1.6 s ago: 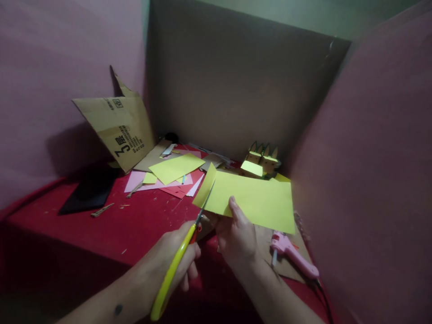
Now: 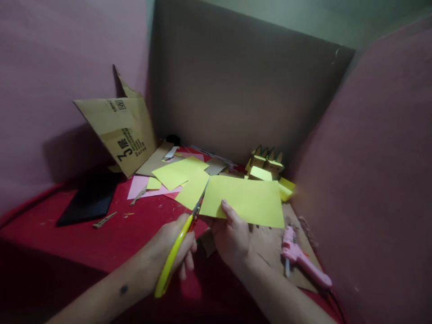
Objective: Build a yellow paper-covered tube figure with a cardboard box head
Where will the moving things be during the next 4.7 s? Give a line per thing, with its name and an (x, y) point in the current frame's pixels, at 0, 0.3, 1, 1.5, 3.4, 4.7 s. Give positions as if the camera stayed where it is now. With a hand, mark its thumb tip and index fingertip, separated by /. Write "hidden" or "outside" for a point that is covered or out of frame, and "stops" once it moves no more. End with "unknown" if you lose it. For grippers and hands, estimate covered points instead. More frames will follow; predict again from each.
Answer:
scissors with red and yellow handles: (191, 220) (179, 206) (175, 202) (182, 206) (175, 183) (161, 174)
yellow paper rectangle: (243, 201) (233, 194) (229, 189) (229, 193) hidden (244, 194)
narrow yellow paper offcut: (192, 190) (188, 183) (172, 191) (172, 191) hidden hidden
left hand: (196, 234)/(196, 245) (190, 224)/(187, 235) (186, 213)/(183, 218) (189, 207)/(187, 227) (174, 194)/(172, 185) (217, 190)/(210, 201)
right hand: (220, 197)/(214, 188) (211, 191)/(208, 181) (211, 185)/(206, 178) (210, 187)/(206, 181) unknown

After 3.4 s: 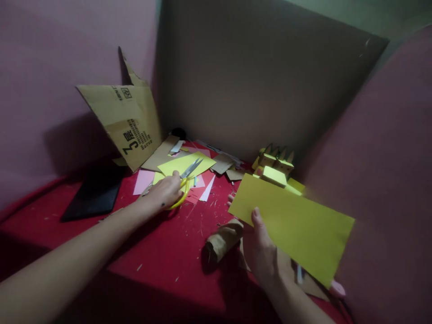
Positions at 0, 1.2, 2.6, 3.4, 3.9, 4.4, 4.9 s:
scissors with red and yellow handles: (183, 179) (164, 171) stops
yellow paper rectangle: hidden (261, 196) (204, 195) (202, 202) (207, 197) (206, 170) (222, 193)
brown cardboard tube: (223, 240) (223, 240) (230, 227) (244, 199) (245, 193) stops
left hand: (181, 190)/(178, 181) (230, 190)/(222, 202) (198, 183)/(197, 170) (201, 184)/(200, 175) (203, 181)/(202, 168) (190, 171)/(197, 160) (209, 188)/(210, 193)

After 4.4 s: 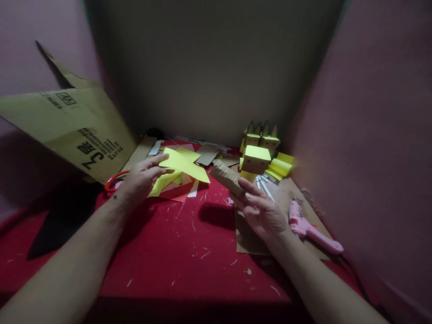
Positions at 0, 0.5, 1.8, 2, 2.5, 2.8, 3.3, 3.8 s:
yellow paper rectangle: (184, 166) (204, 186) (213, 195) (210, 208) stops
brown cardboard tube: (229, 177) (227, 178) (226, 181) (226, 183) (223, 190) (223, 189) (222, 195) (224, 203)
left hand: (166, 171)/(173, 157) (190, 184)/(192, 189) (207, 207)/(206, 207) (210, 197)/(205, 193) (211, 195)/(199, 179) (215, 204)/(209, 200) (216, 202)/(220, 200) (218, 212)/(221, 201)
right hand: (246, 195)/(242, 181) (244, 197)/(243, 182) (237, 204)/(229, 204) (241, 207)/(234, 207) (240, 210)/(234, 210) (241, 209)/(241, 204) (237, 207)/(241, 201) (238, 210)/(241, 198)

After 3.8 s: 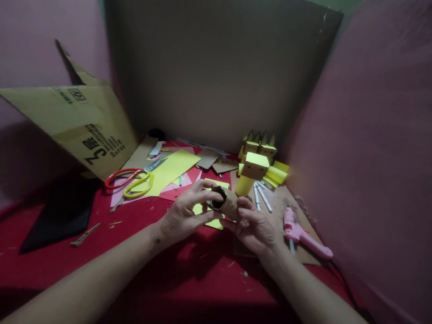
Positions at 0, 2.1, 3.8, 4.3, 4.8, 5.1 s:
scissors with red and yellow handles: (140, 177) hidden hidden (137, 180) (132, 185) (132, 185)
brown cardboard tube: (226, 203) (224, 193) (222, 198) (220, 205) (221, 205) (221, 201)
right hand: (239, 212)/(241, 201) (239, 204)/(239, 189) (236, 205)/(236, 193) (235, 206)/(231, 188) (227, 212)/(237, 179) (234, 206)/(236, 182)

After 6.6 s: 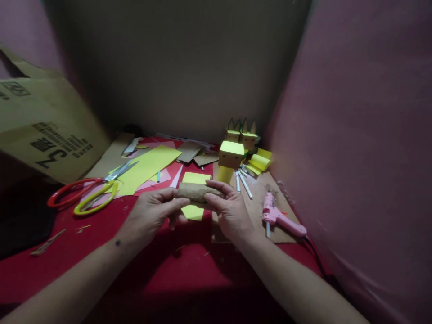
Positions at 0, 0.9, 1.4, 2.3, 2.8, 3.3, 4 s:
brown cardboard tube: (197, 195) (187, 179) stops
pink hot glue gun: (277, 216) (278, 213) (226, 191) (205, 196) (208, 195) (212, 195) (217, 195)
left hand: (192, 201)/(192, 202) (186, 185)/(190, 180) (186, 184)/(190, 178) (183, 193)/(196, 182) (184, 192)/(196, 183) (185, 190)/(195, 182) (183, 188)/(192, 182)
right hand: (204, 195)/(207, 182) (281, 218)/(277, 203) (225, 205)/(213, 195) (201, 207)/(190, 184) (204, 204)/(193, 187) (212, 210)/(201, 194) (215, 209)/(205, 195)

